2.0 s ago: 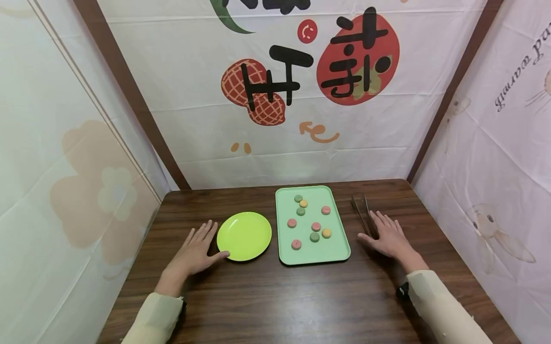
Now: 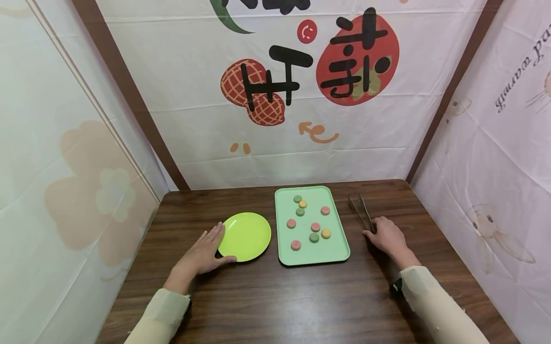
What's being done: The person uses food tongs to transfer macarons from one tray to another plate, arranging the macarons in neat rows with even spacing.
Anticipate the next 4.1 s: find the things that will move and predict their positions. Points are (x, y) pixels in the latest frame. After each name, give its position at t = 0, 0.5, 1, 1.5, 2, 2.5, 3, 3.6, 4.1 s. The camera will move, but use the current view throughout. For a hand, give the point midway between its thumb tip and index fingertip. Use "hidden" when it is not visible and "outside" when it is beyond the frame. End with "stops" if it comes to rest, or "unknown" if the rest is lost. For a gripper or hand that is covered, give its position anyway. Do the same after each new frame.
metal food tongs: (363, 215) (361, 214) (359, 212) (361, 210) (356, 206) (343, 203) (333, 203) (322, 203) (316, 202)
right hand: (358, 228) (358, 227) (359, 220) (357, 218) (353, 214) (340, 212) (330, 211) (320, 210) (313, 209)

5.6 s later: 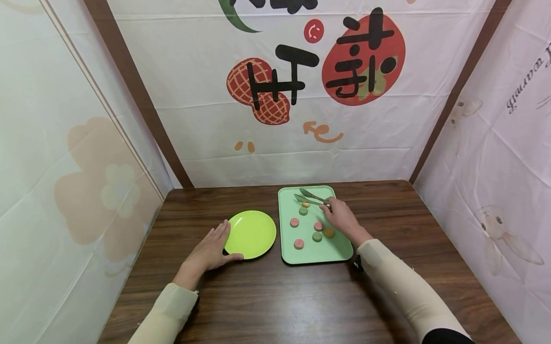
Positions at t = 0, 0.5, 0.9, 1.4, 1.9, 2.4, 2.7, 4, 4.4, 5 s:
metal food tongs: (315, 199) (315, 200) (314, 199) (314, 199) (314, 199) (312, 200) (311, 201) (298, 204) (296, 206) (291, 208)
green macaron: (300, 199) (300, 199) (300, 198) (300, 199) (299, 197) (296, 199) (295, 199) (283, 203) (280, 204) (275, 207)
right hand: (311, 204) (310, 205) (310, 205) (309, 205) (308, 205) (308, 207) (306, 207) (297, 210) (294, 212) (289, 218)

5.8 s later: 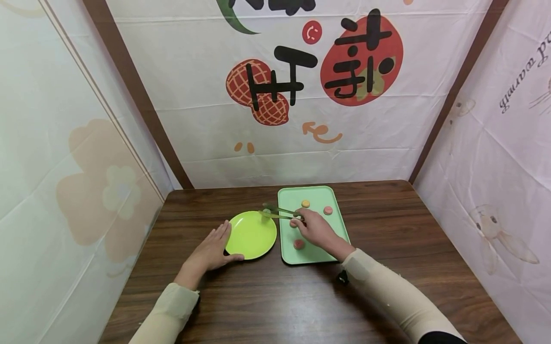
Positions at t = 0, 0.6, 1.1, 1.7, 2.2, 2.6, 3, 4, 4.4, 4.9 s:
metal food tongs: (284, 213) (276, 217) (269, 220) (264, 222) (260, 223) (258, 223) (257, 223) (255, 223) (256, 222) (262, 219)
green macaron: (267, 213) (258, 218) (253, 222) (247, 224) (245, 224) stops
right hand: (281, 221) (274, 224) (268, 226) (262, 225) (259, 226) (257, 226) (256, 225) (254, 226) (255, 226) (260, 223)

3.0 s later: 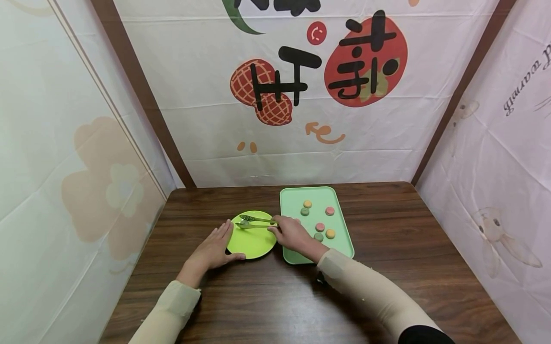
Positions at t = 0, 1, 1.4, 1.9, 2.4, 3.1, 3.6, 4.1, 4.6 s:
metal food tongs: (259, 223) (257, 223) (258, 221) (264, 219) (273, 215) (289, 212) (301, 213) (308, 215) (314, 219)
right hand: (258, 225) (256, 226) (257, 225) (263, 222) (271, 219) (287, 218) (298, 219) (306, 222) (312, 228)

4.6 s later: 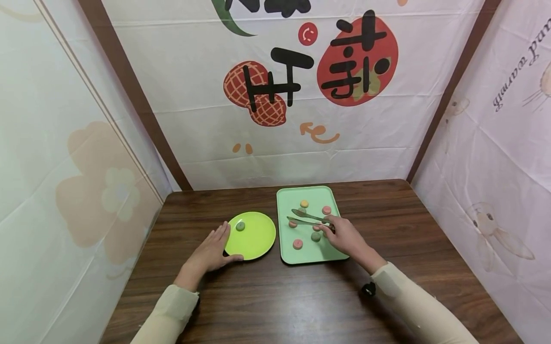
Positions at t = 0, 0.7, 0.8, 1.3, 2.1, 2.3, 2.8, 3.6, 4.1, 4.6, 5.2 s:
metal food tongs: (310, 219) (313, 223) (313, 223) (313, 225) (313, 225) (313, 225) (311, 223) (305, 221) (300, 222) (295, 222) (289, 223)
pink macaron: (293, 224) (293, 224) (293, 224) (293, 224) (293, 222) (293, 222) (291, 219) (286, 218) (281, 219) (275, 220) (268, 222)
right hand: (308, 227) (312, 231) (312, 232) (312, 233) (312, 232) (312, 233) (310, 230) (304, 229) (300, 228) (295, 229) (288, 230)

